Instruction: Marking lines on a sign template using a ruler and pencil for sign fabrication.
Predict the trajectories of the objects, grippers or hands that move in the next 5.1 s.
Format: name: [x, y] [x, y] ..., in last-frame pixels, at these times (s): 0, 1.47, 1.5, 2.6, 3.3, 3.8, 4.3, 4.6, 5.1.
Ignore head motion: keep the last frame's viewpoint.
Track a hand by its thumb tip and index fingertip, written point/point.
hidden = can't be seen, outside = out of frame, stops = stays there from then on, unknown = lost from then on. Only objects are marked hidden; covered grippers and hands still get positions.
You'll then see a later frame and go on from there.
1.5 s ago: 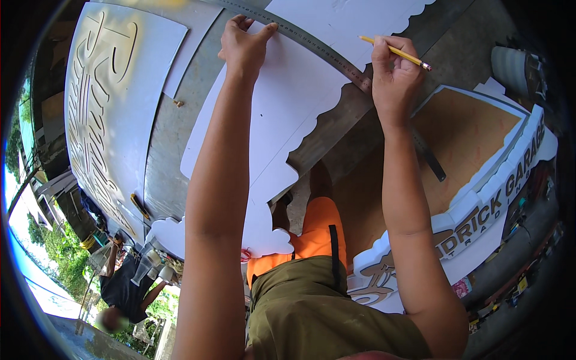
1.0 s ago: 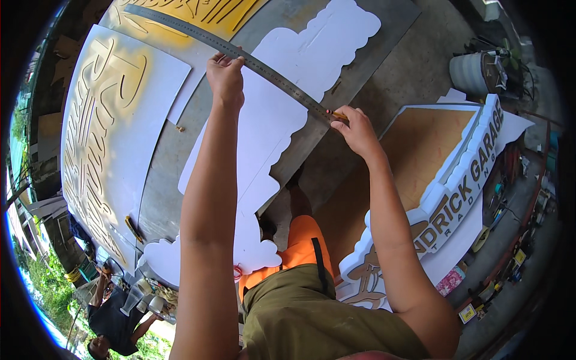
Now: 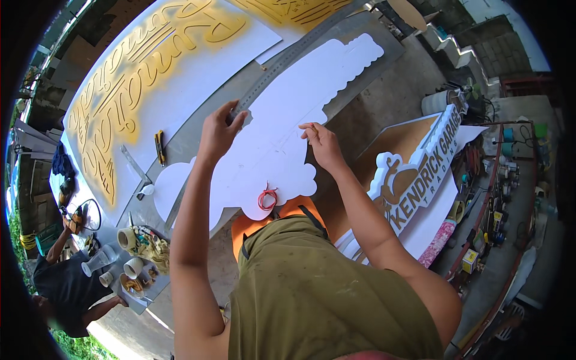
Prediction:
long steel ruler: [270, 74] [283, 109] [284, 110] [282, 111] [275, 117] [270, 124] [267, 129] stops
yellow pencil: [311, 128] [320, 80] [322, 80] [323, 79] [319, 79] [328, 74] stops
left hand: [244, 111]/[238, 102] [255, 138]/[249, 124] [249, 143]/[243, 129] [214, 184]/[210, 178] [213, 188]/[208, 180] [210, 192]/[204, 184] stops
right hand: [308, 129]/[302, 128] [324, 85]/[322, 76] [325, 85]/[322, 76] [324, 81]/[321, 75] [322, 82]/[320, 75] [328, 77]/[327, 71] stops

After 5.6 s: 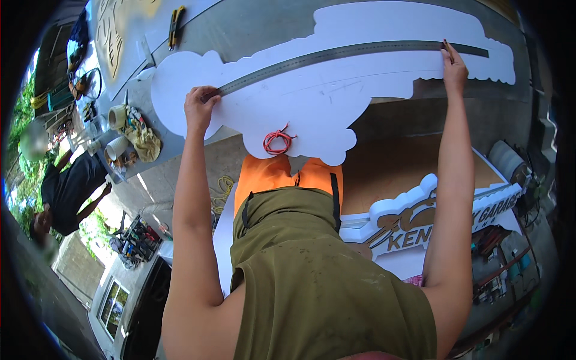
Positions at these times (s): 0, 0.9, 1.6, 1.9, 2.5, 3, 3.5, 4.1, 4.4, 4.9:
long steel ruler: [347, 51] [360, 48] [358, 48] [358, 49] [356, 48] [355, 48] [343, 55] [325, 56] stops
yellow pencil: [447, 47] [432, 45] [433, 45] [433, 45] [433, 45] [434, 46] [445, 50] stops

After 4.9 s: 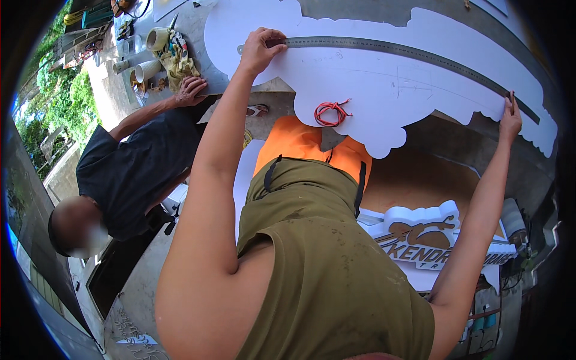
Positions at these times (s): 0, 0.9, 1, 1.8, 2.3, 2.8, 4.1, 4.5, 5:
long steel ruler: [407, 51] [405, 52] [396, 49] [380, 45] [380, 45] [411, 51] [485, 81] [480, 77] [469, 72]
yellow pencil: [512, 99] [491, 96] [426, 76] [309, 60] [349, 62] [446, 83] [532, 130] [516, 118] [502, 113]
left hand: [285, 47]/[284, 38] [289, 41]/[288, 32] [289, 42]/[290, 33] [297, 43]/[299, 34] [296, 42]/[297, 34] [287, 43]/[289, 34] [473, 71]/[486, 82] [472, 66]/[485, 82] [471, 64]/[484, 79]
right hand: [508, 97]/[512, 92] [490, 88]/[482, 77] [422, 70]/[415, 64] [304, 60]/[303, 53] [344, 63]/[343, 56] [441, 78]/[443, 74] [533, 128]/[533, 127] [516, 115]/[519, 116] [499, 109]/[502, 108]

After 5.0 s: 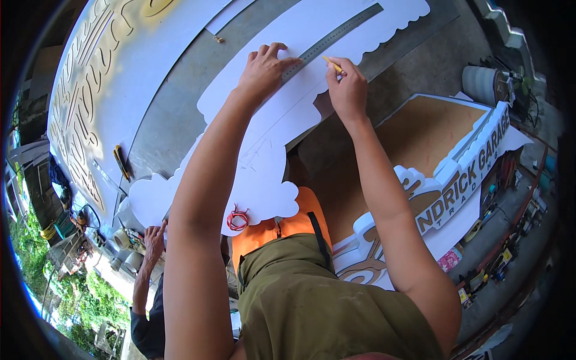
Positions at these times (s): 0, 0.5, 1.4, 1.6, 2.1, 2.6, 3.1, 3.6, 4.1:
long steel ruler: [275, 83] [234, 129] [211, 155] [211, 155] [212, 149] [225, 141] [221, 181] [237, 209] [212, 198]
yellow pencil: [334, 66] [344, 52] [199, 200] [182, 223] [263, 230] [285, 233] [286, 233] [267, 192] [203, 226]
left hand: [275, 71]/[297, 63] [203, 149]/[220, 139] [202, 139]/[217, 124] [174, 159]/[178, 147] [183, 202]/[173, 193] [184, 200]/[178, 193] [196, 234]/[192, 228] [202, 266]/[198, 261] [211, 258]/[203, 249]
right hand: [327, 67]/[329, 61] [339, 51]/[341, 43] [197, 196]/[196, 194] [183, 225]/[185, 221] [259, 233]/[260, 225] [281, 236]/[282, 228] [280, 233]/[283, 228] [258, 180]/[257, 176] [192, 227]/[194, 228]

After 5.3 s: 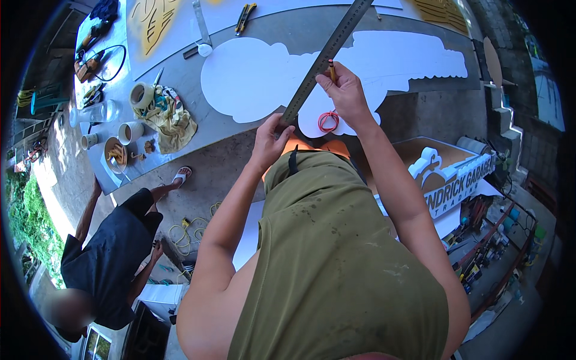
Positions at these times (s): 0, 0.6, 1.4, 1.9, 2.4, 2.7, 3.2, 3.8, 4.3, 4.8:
long steel ruler: [311, 79] [258, 76] [269, 29] [255, 27] stops
yellow pencil: [332, 71] [320, 79] [388, 139] [376, 143] [367, 150] [366, 156] [362, 161] [348, 142] [318, 112] [302, 111]
metal try square with black handle: [203, 27] [203, 27] [203, 27] [203, 27] [203, 38] [201, 34] [194, 34] [222, 42] [285, 78] [290, 78]
left hand: [292, 129]/[288, 122] [258, 110]/[247, 119] [263, 49]/[251, 48] [249, 43]/[246, 37] [194, 63]/[190, 52] [191, 59]/[188, 51] [190, 61]/[184, 55] [223, 84]/[213, 74] [274, 108]/[271, 97] [278, 106]/[274, 96]
right hand: [319, 77]/[322, 81] [308, 86]/[303, 77] [381, 138]/[377, 134] [370, 142]/[367, 140] [363, 151]/[360, 149] [360, 154]/[357, 153] [357, 160]/[353, 159] [343, 140]/[339, 139] [317, 114]/[312, 110] [305, 117]/[301, 101]

